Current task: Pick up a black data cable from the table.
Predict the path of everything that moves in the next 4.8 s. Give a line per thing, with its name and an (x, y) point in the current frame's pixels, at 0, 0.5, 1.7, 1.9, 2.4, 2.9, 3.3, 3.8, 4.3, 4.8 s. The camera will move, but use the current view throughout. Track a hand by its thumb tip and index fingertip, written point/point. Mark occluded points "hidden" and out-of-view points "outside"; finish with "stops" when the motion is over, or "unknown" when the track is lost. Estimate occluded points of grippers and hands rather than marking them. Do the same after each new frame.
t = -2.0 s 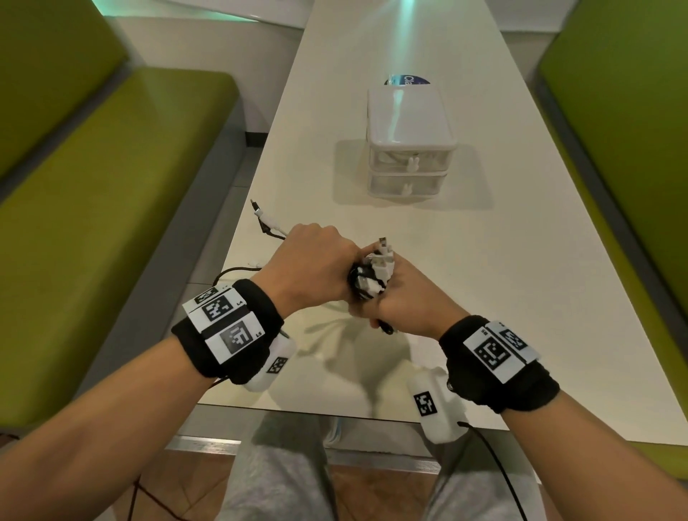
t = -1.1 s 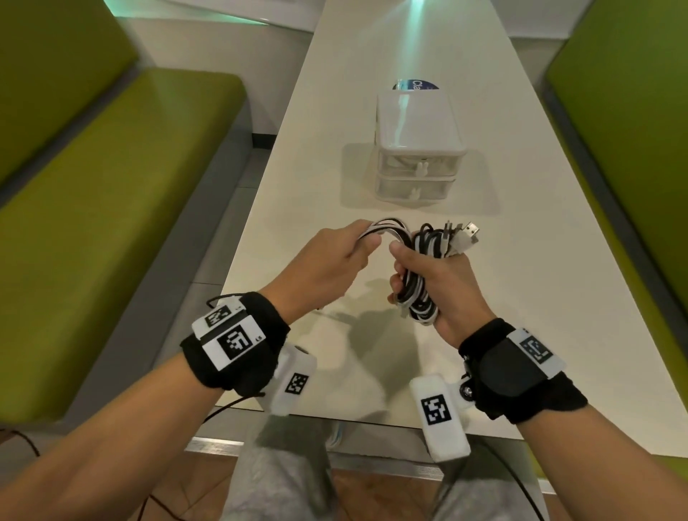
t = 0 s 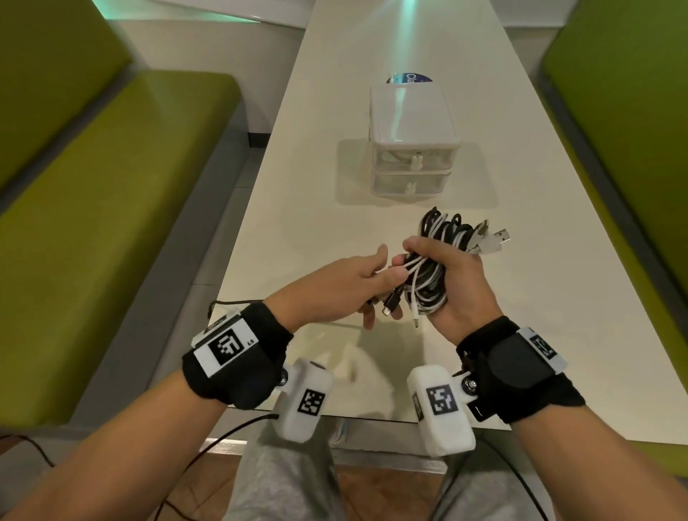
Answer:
bundle of black and white data cables: (435, 261) (461, 244) (389, 249) (394, 249) (391, 249) (438, 244) (420, 255) (411, 262) (421, 269) (419, 250)
left hand: (411, 267)/(405, 270) (326, 291)/(329, 305) (352, 227)/(345, 264) (354, 228)/(346, 266) (362, 245)/(352, 270) (330, 261)/(347, 279) (356, 226)/(369, 242) (386, 235)/(374, 270) (393, 234)/(380, 211) (433, 316)/(438, 259)
right hand: (407, 244)/(405, 249) (426, 234)/(442, 233) (362, 268)/(378, 225) (367, 270)/(384, 227) (360, 265)/(374, 228) (405, 245)/(417, 236) (390, 249)/(399, 241) (377, 270)/(396, 228) (387, 271)/(381, 225) (382, 254)/(400, 218)

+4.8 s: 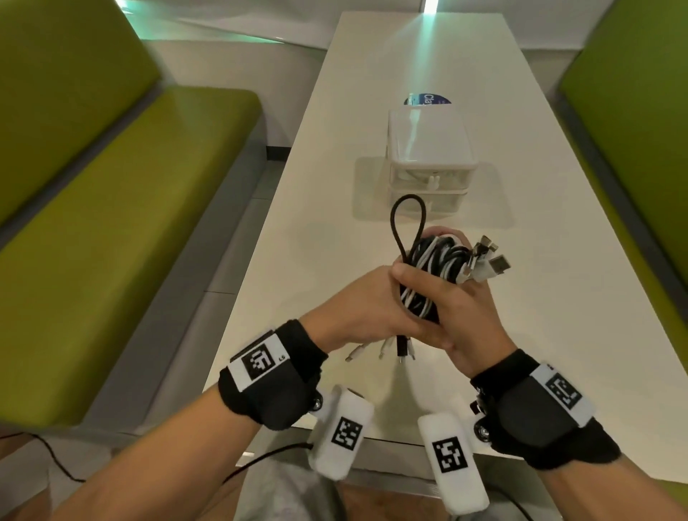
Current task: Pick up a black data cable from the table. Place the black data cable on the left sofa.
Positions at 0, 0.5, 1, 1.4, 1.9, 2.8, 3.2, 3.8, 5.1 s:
bundle of black and white data cables: (435, 271) (435, 284) (430, 294) (445, 276) (466, 261) (509, 227) (491, 187) (495, 294) (459, 323)
small white plastic drawer box: (430, 159) (430, 159) (430, 159) (430, 159) (430, 159) (430, 159) (430, 153) (425, 234) (423, 271)
left hand: (448, 338)/(454, 281) (442, 345)/(441, 331) (446, 352)/(438, 358) (469, 324)/(452, 321) (458, 316)/(449, 313) (462, 210)/(453, 204) (420, 153)/(399, 143) (406, 243)/(385, 219) (425, 336)/(408, 334)
right hand: (398, 273)/(417, 239) (435, 278)/(416, 212) (428, 283)/(391, 263) (419, 262)/(422, 263) (466, 243)/(431, 231) (485, 220)/(489, 220) (472, 186)/(478, 186) (473, 288)/(480, 288) (453, 338)/(459, 302)

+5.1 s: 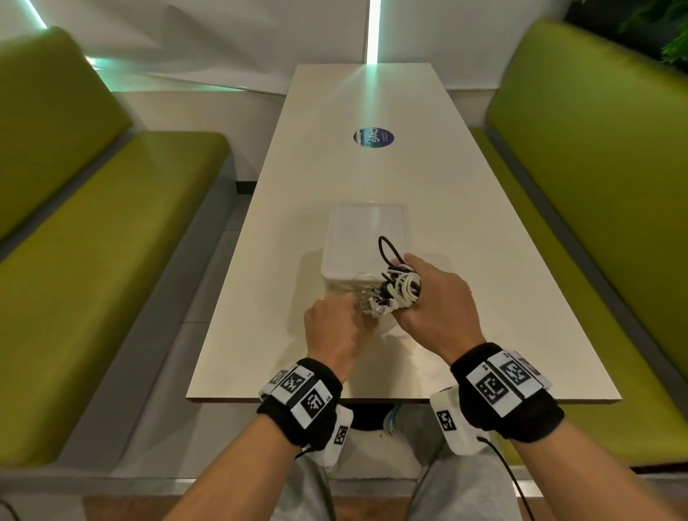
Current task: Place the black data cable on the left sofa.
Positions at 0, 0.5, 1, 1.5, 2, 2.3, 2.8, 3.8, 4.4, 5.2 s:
bundle of black and white data cables: (396, 290) (402, 268) (368, 321) (365, 315) (366, 312) (366, 312) (377, 314) (388, 318) (390, 312) (391, 311)
small white plastic drawer box: (365, 255) (369, 247) (374, 243) stops
left hand: (375, 308)/(363, 310) (387, 346)/(366, 353) (364, 349)/(356, 341) (370, 343)/(362, 356) (369, 339)/(358, 359) (367, 340)/(358, 363) (357, 322)/(375, 312) (349, 350)/(358, 339) (361, 331)/(378, 314) (371, 327)/(375, 308)
right hand: (392, 302)/(394, 274) (394, 282)/(403, 266) (383, 329)/(381, 316) (377, 327)/(384, 320) (375, 326)/(383, 326) (373, 328)/(384, 328) (371, 334)/(383, 330) (372, 335)/(387, 322) (378, 316)/(381, 315) (384, 331)/(397, 306)

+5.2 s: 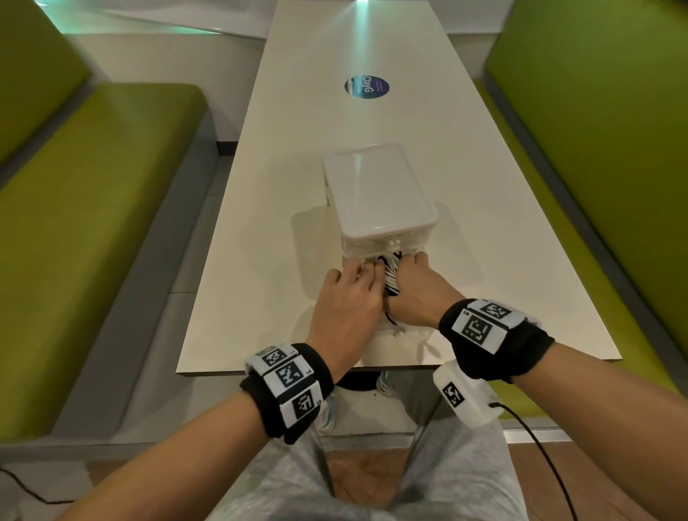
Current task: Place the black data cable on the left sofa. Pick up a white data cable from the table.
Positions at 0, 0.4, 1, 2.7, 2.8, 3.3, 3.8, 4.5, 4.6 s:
left hand: (371, 294)/(373, 274) (362, 313)/(376, 283) (375, 295)/(377, 280) (405, 305)/(388, 254) (397, 303)/(387, 252) (392, 306)/(386, 257) (393, 298)/(381, 264) (379, 245)/(373, 186) (369, 237)/(375, 192)
right hand: (384, 298)/(397, 271) (385, 289)/(394, 269) (385, 295)/(398, 276) (416, 291)/(405, 280) (429, 294)/(404, 287) (420, 314)/(398, 257) (397, 305)/(393, 246) (393, 301)/(390, 250) (394, 300)/(391, 251)

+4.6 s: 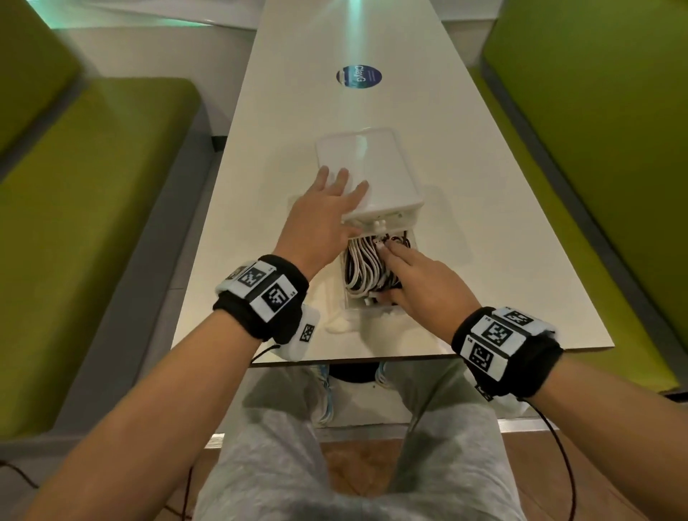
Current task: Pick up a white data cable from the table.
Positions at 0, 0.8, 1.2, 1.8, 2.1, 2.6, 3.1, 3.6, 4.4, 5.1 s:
bundle of black and white data cables: (370, 266) (361, 265) (359, 267) (367, 269) (369, 267) (361, 252) stops
small white plastic drawer box: (370, 184) (369, 187) (369, 189) (367, 189) (367, 189) (364, 192) (366, 196) (369, 197) stops
left hand: (358, 228)/(364, 181) (353, 225)/(364, 185) (358, 225)/(365, 183) (363, 306)/(372, 205) (363, 313)/(372, 202) (359, 312)/(372, 202) (355, 276)/(370, 200) (347, 266)/(370, 200) (356, 262)/(355, 260) (355, 263)/(346, 248)
right hand: (384, 291)/(381, 242) (391, 288)/(394, 265) (378, 290)/(383, 266) (393, 311)/(388, 275) (405, 309)/(391, 300) (390, 306)/(377, 231) (381, 277)/(385, 214) (387, 271)/(386, 216) (400, 273)/(399, 262) (380, 280)/(379, 269)

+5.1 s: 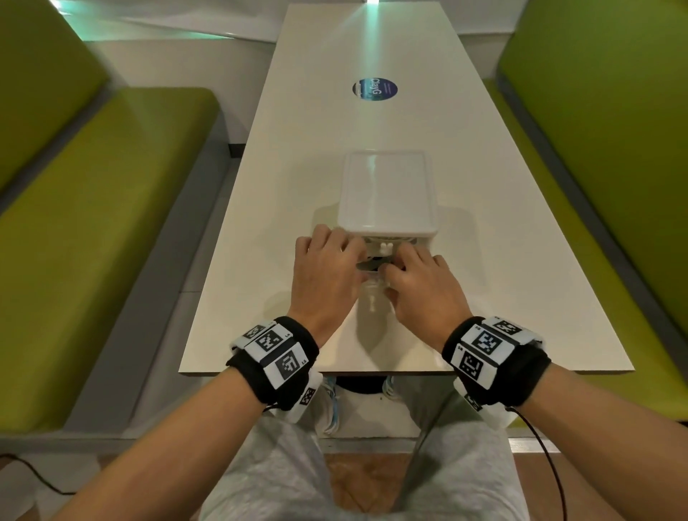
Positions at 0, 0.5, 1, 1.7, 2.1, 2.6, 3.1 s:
small white plastic drawer box: (387, 209) (385, 209) (386, 210) (387, 208) (383, 206) (378, 185) (383, 166)
left hand: (367, 276)/(359, 260) (357, 282)/(367, 214) (354, 272)/(367, 221) (355, 265)/(347, 187) (367, 255)/(324, 189) (349, 222)/(347, 227) (363, 201)/(357, 197)
right hand: (391, 293)/(391, 282) (415, 273)/(395, 257) (408, 271)/(403, 223) (406, 265)/(433, 192) (402, 255)/(437, 196) (397, 220)/(402, 208) (403, 206)/(409, 183)

